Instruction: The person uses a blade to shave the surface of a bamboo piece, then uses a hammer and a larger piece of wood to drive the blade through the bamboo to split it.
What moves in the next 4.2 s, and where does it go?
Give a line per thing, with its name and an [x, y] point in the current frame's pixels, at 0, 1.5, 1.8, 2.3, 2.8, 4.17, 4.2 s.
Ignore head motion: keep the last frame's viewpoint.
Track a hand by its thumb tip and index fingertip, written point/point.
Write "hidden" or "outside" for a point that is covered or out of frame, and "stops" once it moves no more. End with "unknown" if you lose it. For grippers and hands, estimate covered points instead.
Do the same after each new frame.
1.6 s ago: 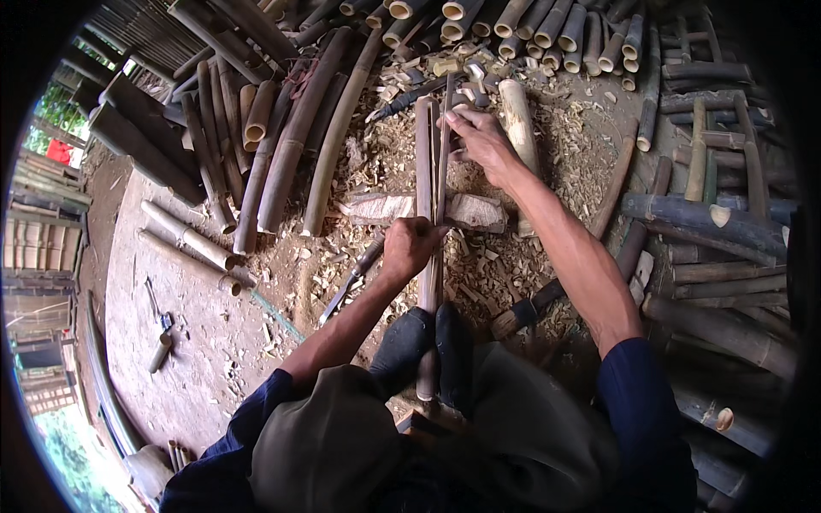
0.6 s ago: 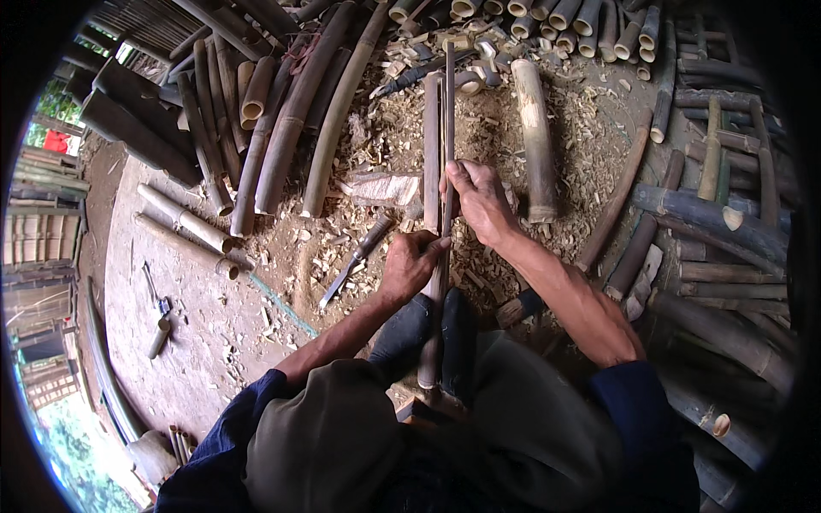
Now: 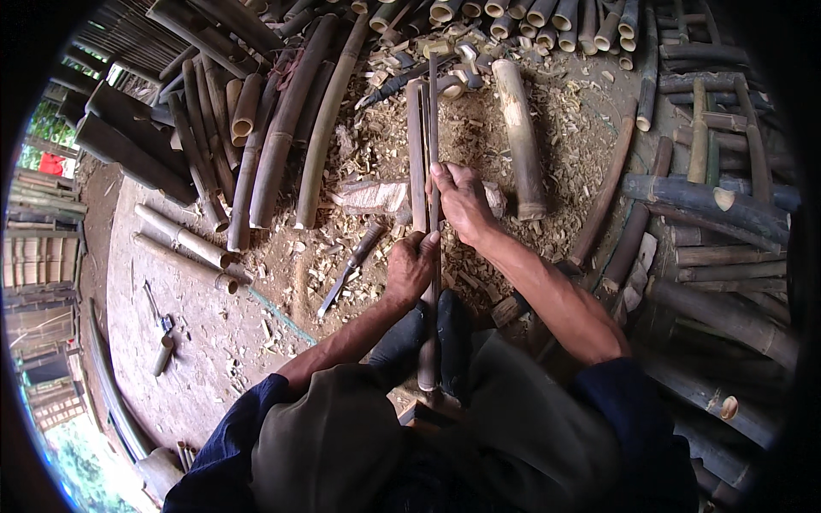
long slotted bamboo pole: [425, 231] [424, 190] stops
narrow bamboo strip: [435, 186] [433, 156] stops
wood-handled chisel: [351, 268] [351, 268] [346, 269] [340, 226] [343, 227] [411, 197] [411, 195]
thick pale wooden club: [521, 136] [521, 136] [503, 136] [537, 149] [442, 178] [540, 52] [529, 49]
left hand: [435, 234]/[434, 251] [377, 228]/[361, 213] [377, 251]/[362, 231] [329, 180]/[345, 185] [323, 180]/[346, 191] [453, 164]/[443, 168] [453, 165]/[444, 168]
right hand: [433, 163]/[430, 191] [527, 173]/[550, 155] [525, 168]/[546, 157] [589, 166]/[575, 163] [567, 203]/[555, 177] [558, 126]/[550, 33] [557, 125]/[553, 34]

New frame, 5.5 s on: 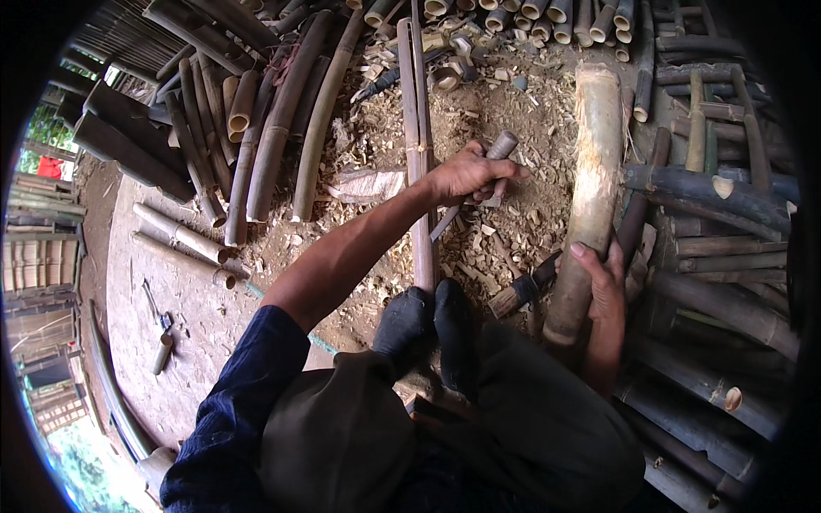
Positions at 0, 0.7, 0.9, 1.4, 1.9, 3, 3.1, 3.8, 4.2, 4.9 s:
narrow bamboo strip: [426, 147] [426, 147] [426, 147] [426, 147] [426, 147] [423, 148] [420, 147] [444, 148] [374, 77] [297, 157]
wood-handled chisel: [472, 187] [462, 187] [451, 183] [465, 184] [374, 205] [335, 254] stops
thick pale wooden club: [593, 199] [571, 112] [546, 104] [551, 148] [535, 152] stops
left hand: [524, 171]/[507, 185] [492, 192]/[490, 194] [477, 188]/[481, 191] [494, 167]/[482, 175] [405, 206]/[390, 208] [426, 202]/[422, 205] [425, 206]/[422, 204] [442, 243]/[450, 256] [395, 188]/[415, 229] [382, 244]/[386, 231]
right hand: [576, 246]/[584, 220] [567, 190]/[583, 124] [566, 180]/[588, 104] [554, 198]/[573, 147] [486, 151]/[479, 153] [424, 156]/[424, 171] [421, 157]/[421, 173] [444, 166]/[440, 184] [473, 127]/[453, 118] [428, 282]/[422, 267]

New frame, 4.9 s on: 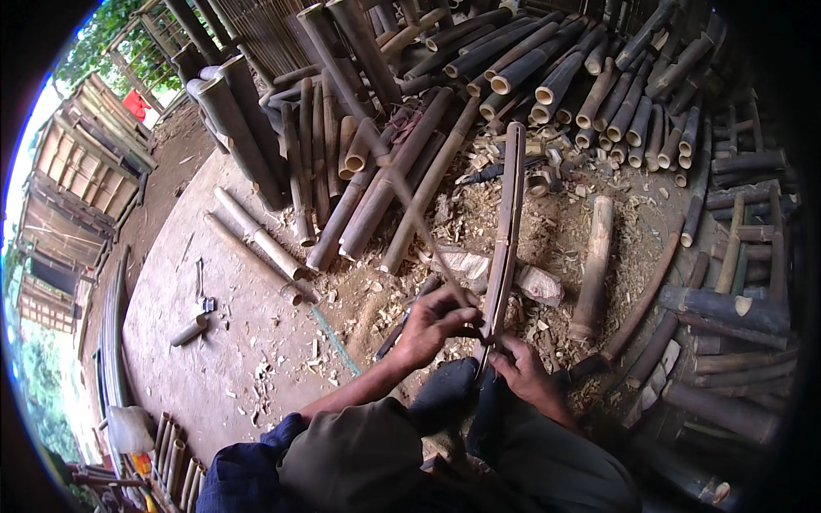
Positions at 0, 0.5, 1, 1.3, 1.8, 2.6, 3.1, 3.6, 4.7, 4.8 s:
long slotted bamboo pole: [503, 263] [503, 263] [500, 281] [499, 279] [505, 278] [507, 284] [498, 301] stops
narrow bamboo strip: [417, 218] [248, 208] [261, 211] stops
curved knife with wrapped handle: [570, 376] [570, 376] [570, 376] [570, 376] [570, 376] [573, 377] [573, 340] [523, 353] [513, 356] [513, 356]
thin pale bamboo sliver: hidden [487, 346] [485, 373] [486, 366] [531, 315] [660, 271] stops
left hand: [470, 312]/[475, 302] [265, 212]/[252, 216] [413, 303]/[405, 296] [416, 305]/[410, 296] [419, 297]/[406, 281] [498, 314]/[485, 311] [481, 357]/[473, 351] [485, 356]/[477, 352] [492, 340]/[486, 329] [491, 339]/[485, 329]
right hand: [490, 354]/[487, 340] [492, 333]/[506, 331] [481, 348]/[505, 339] [480, 369]/[496, 366] [545, 333]/[546, 338] [554, 366]/[592, 363] [569, 344]/[566, 328] [514, 355]/[518, 360] [514, 345]/[502, 340] [515, 345]/[503, 339]

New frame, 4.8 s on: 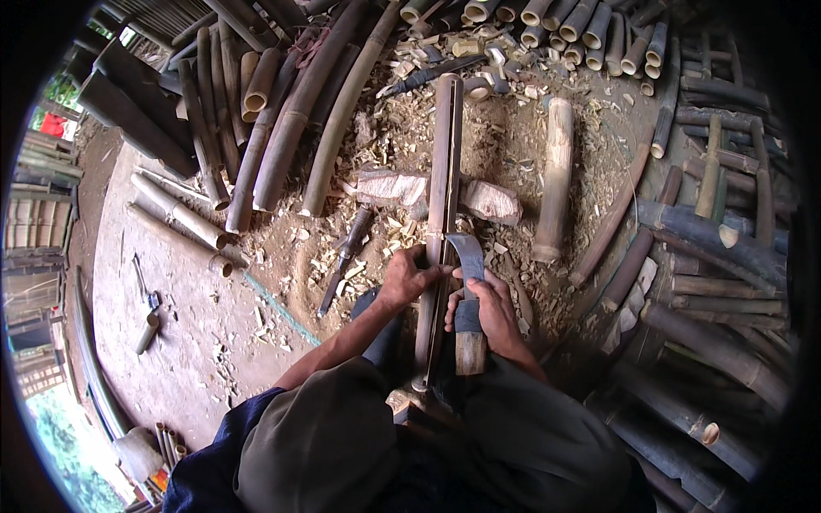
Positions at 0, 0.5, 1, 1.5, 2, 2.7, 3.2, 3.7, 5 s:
long slotted bamboo pole: [440, 233] [444, 233] [440, 231] [444, 227] [449, 222] [445, 217] [444, 218] [446, 230] [441, 234]
curved knife with wrapped handle: [471, 295] [475, 252] [474, 294] [474, 282] [481, 218] [480, 169] [501, 131] [481, 284] [461, 273]
right hand: [471, 280]/[457, 273] [476, 227]/[460, 229] [477, 276]/[461, 272] [474, 264]/[459, 261] [477, 200]/[461, 199] [477, 150]/[462, 152] [504, 120]/[484, 119] [475, 282]/[473, 296] [457, 258]/[462, 263]

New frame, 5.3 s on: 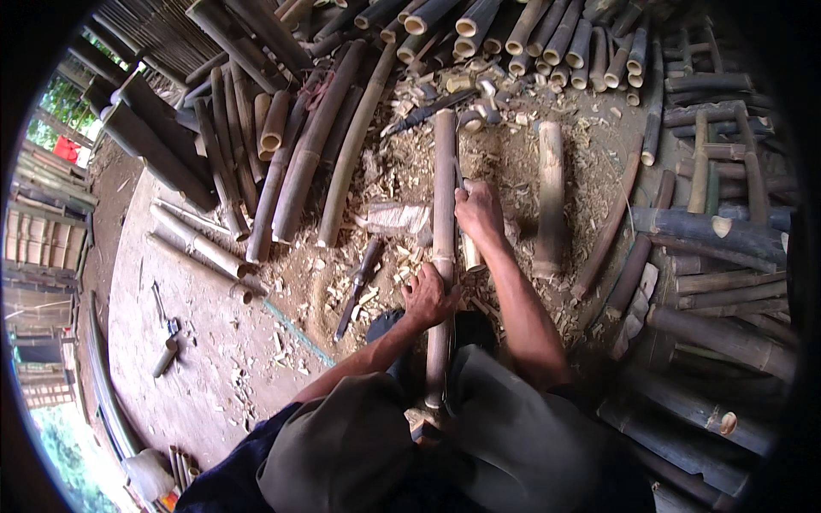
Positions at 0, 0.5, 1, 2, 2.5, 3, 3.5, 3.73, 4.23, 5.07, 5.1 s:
curved knife with wrapped handle: [464, 209] [467, 190] [491, 231] [471, 289] [470, 244] [465, 165] [484, 295] [477, 303] [481, 227] [471, 208] [474, 206]
left hand: [458, 293]/[431, 277] [460, 292]/[434, 279] [455, 288]/[455, 278] [454, 288]/[449, 280] [456, 287]/[450, 280] [457, 290]/[450, 282] [459, 289]/[446, 277] [463, 290]/[441, 285] stops
right hand: [456, 188]/[462, 191] [462, 174]/[463, 182] [495, 202]/[480, 204] [467, 277]/[466, 290] [464, 219]/[464, 232] [462, 145]/[464, 153] [484, 274]/[474, 268] [478, 285]/[469, 283] [480, 203]/[474, 205] [477, 179]/[472, 177] [478, 181]/[472, 177]

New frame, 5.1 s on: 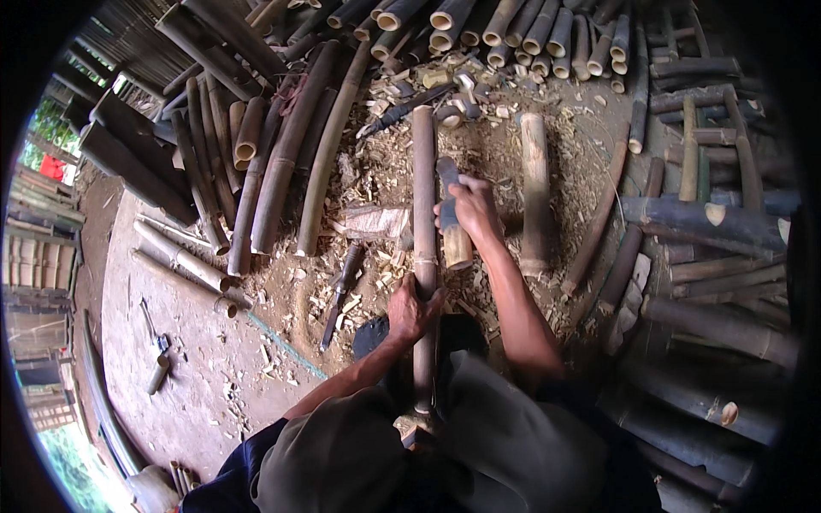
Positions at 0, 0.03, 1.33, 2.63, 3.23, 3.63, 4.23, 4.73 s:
long slotted bamboo pole: [425, 259] [427, 260] [417, 119] [426, 271] [426, 269] [427, 259] [422, 250] [425, 253]
curved knife with wrapped handle: [450, 208] [454, 206] [563, 306] [461, 345] [453, 335] [456, 316] [448, 310] [459, 295]
left hand: [446, 293]/[419, 287] [446, 292]/[419, 286] [432, 138]/[421, 110] [438, 322]/[427, 310] [438, 321]/[424, 313] [439, 310]/[421, 302] [436, 300]/[417, 292] [435, 302]/[425, 292]
right hand: [455, 178]/[450, 176] [456, 180]/[450, 176] [575, 292]/[563, 290] [461, 329]/[447, 323] [454, 320]/[441, 313] [451, 299]/[440, 296] [436, 295]/[433, 293] [454, 275]/[446, 274]

